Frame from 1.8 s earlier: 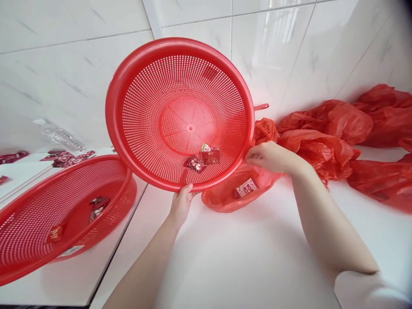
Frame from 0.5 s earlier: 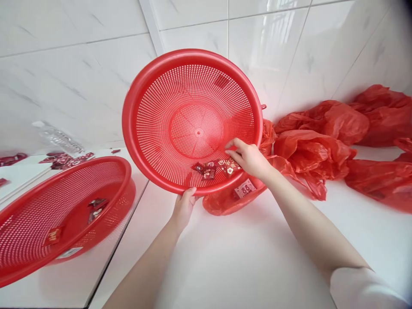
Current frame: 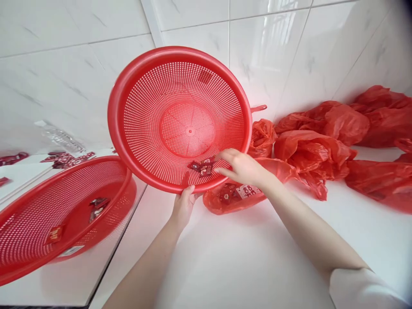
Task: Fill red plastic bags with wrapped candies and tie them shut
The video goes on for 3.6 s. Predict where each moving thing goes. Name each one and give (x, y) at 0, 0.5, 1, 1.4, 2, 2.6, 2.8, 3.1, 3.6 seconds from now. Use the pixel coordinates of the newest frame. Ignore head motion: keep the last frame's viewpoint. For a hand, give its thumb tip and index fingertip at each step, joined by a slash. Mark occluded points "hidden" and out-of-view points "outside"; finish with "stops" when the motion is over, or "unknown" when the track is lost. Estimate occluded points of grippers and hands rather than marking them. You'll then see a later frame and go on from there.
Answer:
red plastic colander: (180, 120) (191, 118) (171, 115) (206, 118) (197, 118) (188, 125) (201, 122) (190, 127) (173, 128)
red and white wrapped candy: (206, 169) (213, 167) (237, 195) hidden hidden hidden hidden hidden hidden
dark red wrapped candy: (194, 167) (199, 167) (191, 165) (201, 166) (220, 170) (262, 200) stops
slim red wrapped candy: hidden hidden (205, 160) hidden hidden (210, 168) (213, 173) (215, 183) hidden
left hand: (195, 183)/(197, 171) (197, 185)/(196, 170) (190, 182)/(190, 168) (204, 190)/(201, 173) (200, 187)/(202, 171) (198, 186)/(202, 172) (202, 189)/(204, 174) (195, 184)/(203, 177) (182, 179)/(187, 175)
right hand: (216, 171)/(215, 163) (213, 172)/(217, 168) (224, 177)/(227, 176) (207, 185)/(199, 168) (219, 161)/(210, 153) (221, 168)/(217, 162) (216, 181)/(209, 172) (223, 188)/(212, 183) (233, 155)/(235, 163)

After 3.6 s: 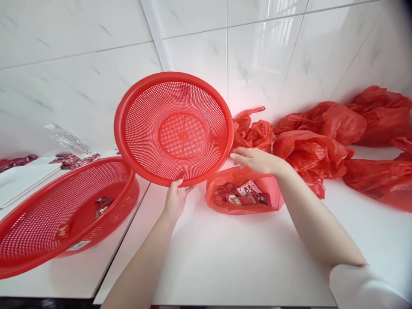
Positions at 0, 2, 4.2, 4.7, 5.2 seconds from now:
red plastic colander: (174, 130) (54, 221) (87, 190) stops
red plastic colander: (68, 215) (188, 151) (191, 144) stops
red plastic bag with candies: (243, 192) (243, 192) (243, 192) (243, 192) (243, 173)
left hand: (183, 177)/(188, 174) (203, 191)/(205, 187) (198, 183)/(199, 181) (211, 191)/(213, 184) (202, 170)/(203, 164)
right hand: (231, 155)/(233, 162) (128, 207)/(123, 207) unknown

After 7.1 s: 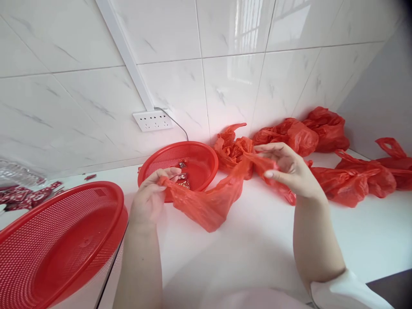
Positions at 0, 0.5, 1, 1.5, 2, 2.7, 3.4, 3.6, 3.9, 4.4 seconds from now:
red plastic bag with candies: (211, 203) (212, 196) (218, 196) (214, 192) (216, 204) (217, 196) (225, 203) (218, 210) (217, 215) (213, 206)
left hand: (167, 185)/(169, 181) (170, 187)/(177, 182) (225, 198)/(212, 169) (192, 174)/(201, 174) (197, 180)/(190, 189) (193, 174)/(205, 175) (223, 212)/(218, 183) (228, 211)/(227, 202) (216, 187)/(219, 187) (200, 177)/(217, 195)
right hand: (262, 174)/(259, 151) (233, 167)/(228, 158) (217, 188)/(220, 193) (235, 171)/(233, 166) (225, 194)/(216, 186) (236, 196)/(233, 190) (230, 195)/(226, 191) (216, 218)/(215, 208) (224, 184)/(215, 181) (234, 173)/(231, 173)

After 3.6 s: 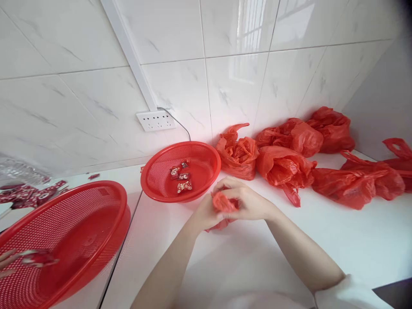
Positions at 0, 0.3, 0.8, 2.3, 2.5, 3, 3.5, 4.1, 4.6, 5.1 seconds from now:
red plastic bag with candies: (222, 210) (221, 216) (216, 207) (225, 219) (229, 215) (229, 205) (234, 207) (332, 222) (391, 201) (398, 209)
left hand: (232, 211)/(230, 203) (219, 187)/(222, 187) (203, 177)/(220, 195) (221, 198)/(229, 197) (223, 200)/(235, 198) (209, 192)/(217, 190) (203, 187)/(205, 189) (195, 189)/(198, 192) (197, 192)/(199, 192) (197, 194)/(201, 194)
right hand: (221, 218)/(219, 208) (228, 184)/(219, 181) (238, 173)/(235, 173) (228, 192)/(227, 195) (234, 183)/(238, 190) (255, 180)/(276, 179) (242, 193)/(238, 179) (337, 216)/(337, 217) (395, 194)/(395, 190) (297, 155)/(295, 154)

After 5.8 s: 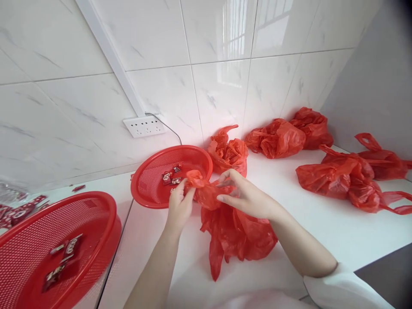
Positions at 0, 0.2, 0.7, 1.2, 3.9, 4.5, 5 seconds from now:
red plastic bag holding spare bags: (238, 230) (229, 224) (269, 176) (282, 187) stops
crumpled red plastic bag: (205, 191) (184, 189) (186, 189) (204, 204) (217, 214) (215, 220) (210, 231)
left hand: (197, 183)/(199, 178) (166, 178)/(169, 173) (164, 175)/(172, 174) unknown
right hand: (222, 200)/(220, 188) (235, 215)/(239, 214) (272, 162)/(272, 162) (235, 186)/(228, 168) (235, 205)/(237, 206) (232, 209)/(238, 211) (233, 229)/(215, 208)

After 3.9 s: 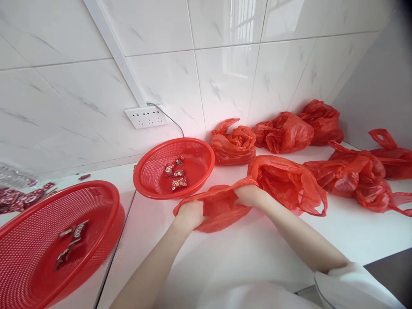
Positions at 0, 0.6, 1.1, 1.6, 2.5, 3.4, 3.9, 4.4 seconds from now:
red plastic colander: (174, 168) (174, 168) (174, 168) (174, 168) (161, 157) (165, 153) (161, 153) (158, 153)
crumpled red plastic bag: (218, 207) (215, 212) (210, 222) (209, 220) (200, 219) stops
dark red candy with white print: hidden hidden hidden hidden hidden (207, 182) (207, 208) (207, 208)
red candies with flower print: hidden hidden hidden hidden (172, 184) (172, 183) (171, 183) (194, 185)
left hand: (208, 215)/(205, 213) (204, 218)/(195, 221) (197, 232)/(211, 203) (191, 200)/(196, 198) (178, 203)/(180, 197) (183, 203)/(183, 196) (182, 202)/(182, 195) unknown
right hand: (236, 199)/(238, 199) (233, 202)/(238, 204) (233, 222)/(215, 201) (232, 215)/(222, 198) (202, 210)/(198, 209) (212, 183)/(210, 180) (211, 185)/(208, 186) (198, 191)/(194, 177)

